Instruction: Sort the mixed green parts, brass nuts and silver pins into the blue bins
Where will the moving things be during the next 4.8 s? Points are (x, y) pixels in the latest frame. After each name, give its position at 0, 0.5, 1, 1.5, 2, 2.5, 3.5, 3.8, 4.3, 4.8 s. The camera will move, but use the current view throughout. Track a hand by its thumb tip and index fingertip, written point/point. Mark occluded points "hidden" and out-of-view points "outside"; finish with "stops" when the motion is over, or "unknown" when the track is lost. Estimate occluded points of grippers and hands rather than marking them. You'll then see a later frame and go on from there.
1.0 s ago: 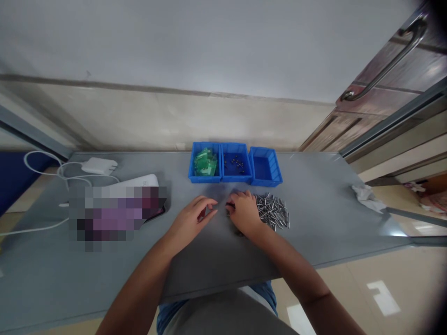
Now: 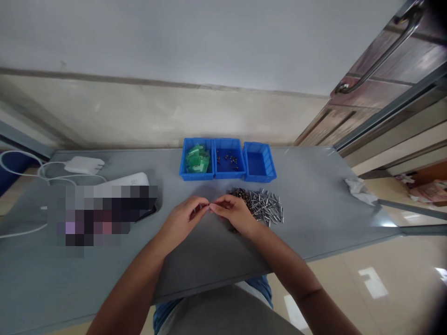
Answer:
brass nut: (210, 206) (212, 204) (226, 196) (219, 201) (219, 202) (216, 202) (303, 185) hidden hidden hidden
left hand: (208, 209)/(210, 207) (208, 207)/(211, 205) (223, 202)/(226, 199) (216, 205)/(219, 203) (216, 207)/(220, 205) (214, 206)/(215, 204) (208, 204)/(210, 202) (207, 205)/(209, 201) (210, 207)/(212, 204) (211, 208)/(213, 206)
right hand: (212, 207)/(213, 207) (215, 202)/(214, 208) (229, 197)/(226, 195) (222, 205)/(221, 200) (223, 206)/(219, 200) (220, 206)/(218, 201) (293, 189)/(307, 173) (246, 190)/(247, 185) (226, 204)/(222, 203) (229, 197)/(226, 196)

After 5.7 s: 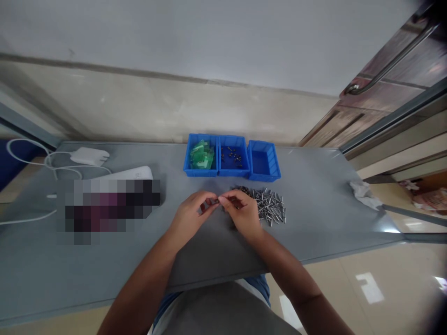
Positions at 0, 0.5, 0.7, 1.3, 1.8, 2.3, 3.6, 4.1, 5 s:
brass nut: (219, 199) (270, 168) (251, 157) hidden hidden hidden hidden hidden hidden
brass nut: hidden hidden hidden hidden (233, 192) (231, 191) (220, 203) (217, 201) hidden
right hand: (222, 199)/(221, 199) (275, 178)/(279, 172) (256, 158)/(253, 158) (245, 174)/(240, 174) (238, 193)/(235, 191) (238, 193)/(233, 191) (222, 206)/(218, 202) (221, 204)/(220, 201) (226, 207)/(224, 204)

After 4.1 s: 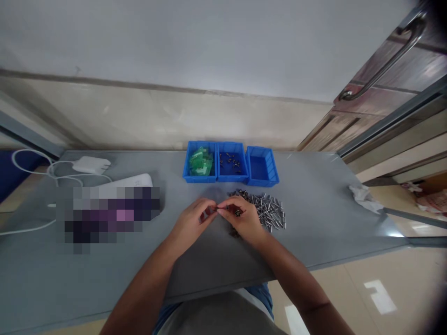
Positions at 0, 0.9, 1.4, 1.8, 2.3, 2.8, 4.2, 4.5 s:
brass nut: hidden (224, 210) (223, 200) (221, 205) (217, 205) (252, 162) hidden hidden
right hand: (220, 211)/(219, 208) (226, 214)/(223, 210) (225, 202)/(222, 200) (224, 207)/(218, 203) (221, 209)/(218, 203) (254, 174)/(255, 163) (222, 204)/(225, 197) (219, 200)/(219, 197)

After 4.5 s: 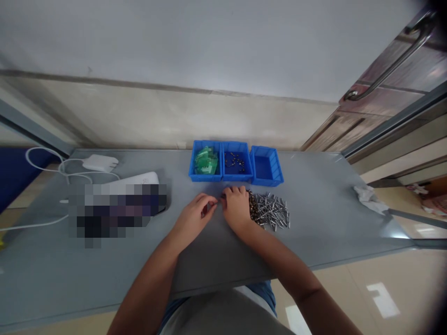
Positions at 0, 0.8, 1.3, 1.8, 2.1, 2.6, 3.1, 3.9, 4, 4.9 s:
brass nut: (223, 196) (220, 200) (219, 202) (228, 196) (290, 174) hidden hidden hidden hidden hidden
brass nut: hidden hidden hidden hidden hidden (234, 194) (224, 196) (221, 203) (220, 202) hidden
right hand: (224, 198)/(224, 195) (222, 203)/(219, 199) (222, 205)/(219, 201) (230, 200)/(229, 196) (283, 178)/(296, 171) (236, 196)/(237, 194) (228, 202)/(223, 197) (223, 209)/(222, 203) (224, 207)/(222, 202) (252, 187)/(249, 185)

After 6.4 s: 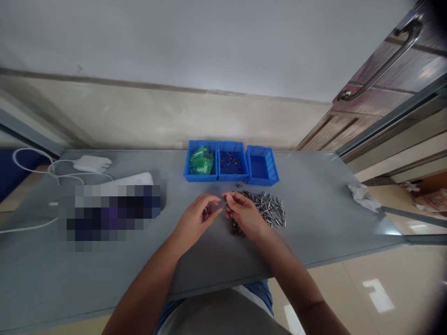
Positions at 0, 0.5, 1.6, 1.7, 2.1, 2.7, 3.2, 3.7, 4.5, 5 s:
brass nut: (225, 197) (220, 201) (287, 187) (313, 178) hidden hidden hidden hidden hidden hidden
brass nut: (238, 185) (238, 185) (238, 185) (238, 185) (238, 185) (225, 193) (219, 203) (217, 204) hidden hidden
right hand: (227, 197)/(222, 197) (223, 203)/(219, 199) (283, 194)/(291, 188) (302, 184)/(317, 175) (246, 188)/(242, 185) (230, 195)/(226, 191) (221, 208)/(219, 200) (220, 207)/(219, 204) (237, 188)/(241, 184) (228, 198)/(223, 195)

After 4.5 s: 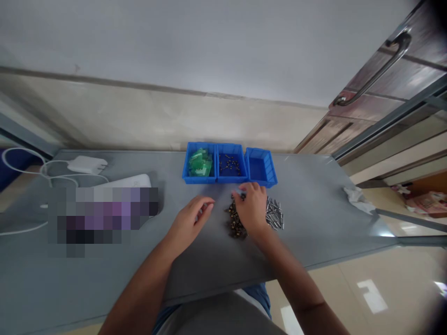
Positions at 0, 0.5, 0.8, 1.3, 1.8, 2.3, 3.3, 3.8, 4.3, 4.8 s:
right hand: (236, 190)/(240, 187) (227, 201)/(222, 198) (221, 210)/(218, 204) (223, 208)/(222, 204) (231, 199)/(231, 191) (231, 209)/(226, 206) (221, 208)/(218, 204) unknown

